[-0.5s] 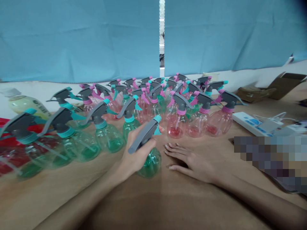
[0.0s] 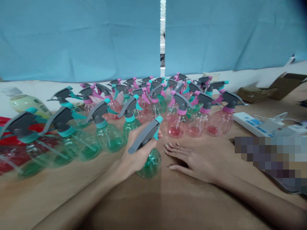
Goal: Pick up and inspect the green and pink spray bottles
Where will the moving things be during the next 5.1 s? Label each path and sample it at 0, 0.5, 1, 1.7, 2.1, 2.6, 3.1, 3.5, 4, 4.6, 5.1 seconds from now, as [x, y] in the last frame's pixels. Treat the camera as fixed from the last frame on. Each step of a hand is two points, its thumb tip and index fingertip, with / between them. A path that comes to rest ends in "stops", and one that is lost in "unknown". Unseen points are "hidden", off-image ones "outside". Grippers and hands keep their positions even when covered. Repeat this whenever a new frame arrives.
left hand: [155, 140]/[159, 137] [153, 141]/[154, 141] [153, 140]/[156, 139] [154, 140]/[156, 140] [154, 140]/[156, 140] [154, 140]/[161, 134] [154, 140]/[159, 138] [153, 141]/[155, 141] [153, 139]/[158, 136] [153, 139]/[158, 133] [154, 139]/[157, 134]

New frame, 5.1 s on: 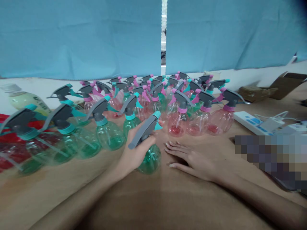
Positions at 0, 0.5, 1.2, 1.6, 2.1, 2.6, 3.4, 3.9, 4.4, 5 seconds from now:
green spray bottle: [148, 148] [148, 149] [156, 143] [159, 137] [157, 122] [156, 115] stops
pink spray bottle: [178, 116] [178, 116] [178, 116] [178, 116] [178, 116] [178, 116] [182, 116] [194, 140] [173, 159] [163, 156]
left hand: [154, 137]/[158, 132] [153, 137]/[158, 135] [161, 128]/[163, 117] [170, 133]/[161, 111] [147, 158]/[146, 142] [155, 144]/[156, 136] [179, 130]/[178, 126] [205, 140]/[191, 111] [177, 141]/[180, 131] [165, 143]/[163, 148]
right hand: [173, 168]/[165, 149] [173, 168]/[165, 149] [165, 167]/[164, 134] [152, 150]/[157, 129] [152, 132]/[160, 119] [165, 128]/[168, 121] [176, 120]/[183, 112] [175, 161]/[184, 142] [165, 205]/[164, 147] [176, 169]/[170, 142]

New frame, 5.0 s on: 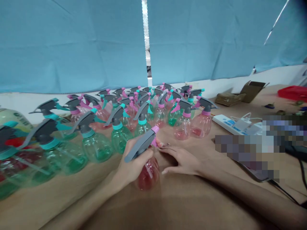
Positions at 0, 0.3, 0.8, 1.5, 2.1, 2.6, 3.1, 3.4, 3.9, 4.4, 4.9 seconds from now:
pink spray bottle: [146, 162] [146, 160] [145, 156] [146, 155] stops
left hand: [150, 150]/[148, 154] [153, 151]/[156, 151] [150, 148]/[155, 145] [153, 148]/[156, 142] [153, 149]/[156, 142] [151, 148]/[153, 147] [151, 147]/[155, 146] [151, 147]/[155, 147] [151, 147]/[156, 141] stops
right hand: [165, 175]/[159, 149] [164, 174]/[157, 149] [162, 167]/[157, 149] unknown

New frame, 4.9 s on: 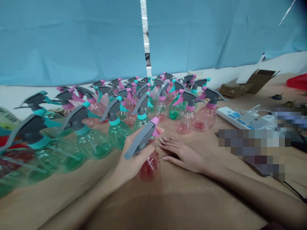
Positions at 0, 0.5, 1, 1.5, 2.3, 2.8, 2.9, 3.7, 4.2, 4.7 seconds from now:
left hand: [153, 143]/[158, 138] [155, 143]/[159, 137] [154, 142]/[156, 143] [152, 144]/[157, 143] [153, 143]/[159, 137] [153, 143]/[156, 139] [153, 143]/[156, 140] [151, 144]/[154, 142] [151, 144]/[156, 142] [150, 142]/[148, 147]

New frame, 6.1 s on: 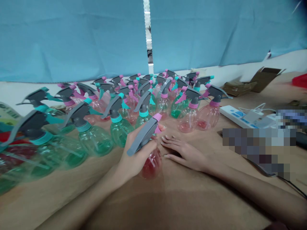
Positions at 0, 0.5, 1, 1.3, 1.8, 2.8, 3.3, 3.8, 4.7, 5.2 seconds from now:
pink spray bottle: [149, 150] [149, 151] [148, 151] [149, 148] [150, 148] [170, 123] [166, 114] stops
pink spray bottle: [189, 112] [189, 112] [189, 112] [189, 112] [189, 112] [189, 112] [189, 112] [190, 110] [195, 127] [159, 155]
right hand: [167, 158]/[160, 143] [167, 159]/[160, 143] [167, 158]/[160, 143] [167, 158]/[160, 143] [166, 169]/[160, 144] [166, 138]/[170, 120] [164, 125]/[168, 112] [194, 113]/[196, 108] [192, 137]/[196, 122] [154, 190]/[158, 152]

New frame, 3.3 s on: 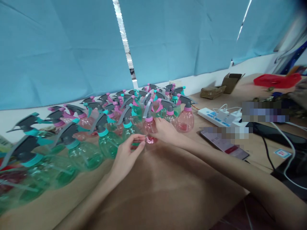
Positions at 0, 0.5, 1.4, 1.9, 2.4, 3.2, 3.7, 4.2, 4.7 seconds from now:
pink spray bottle: [169, 116] [169, 118] [174, 132] [143, 161] [111, 175] stops
left hand: [144, 142]/[145, 139] [155, 133]/[157, 133] [173, 134]/[163, 120] [148, 147]/[148, 134] [112, 161]/[116, 144] [113, 158]/[118, 146] [113, 160]/[117, 149] [113, 162]/[115, 162] [112, 163]/[116, 160]
right hand: [149, 134]/[152, 122] [170, 120]/[173, 116] [170, 141]/[173, 128] [137, 191]/[140, 158] [137, 166]/[132, 160] [138, 173]/[133, 164] stops

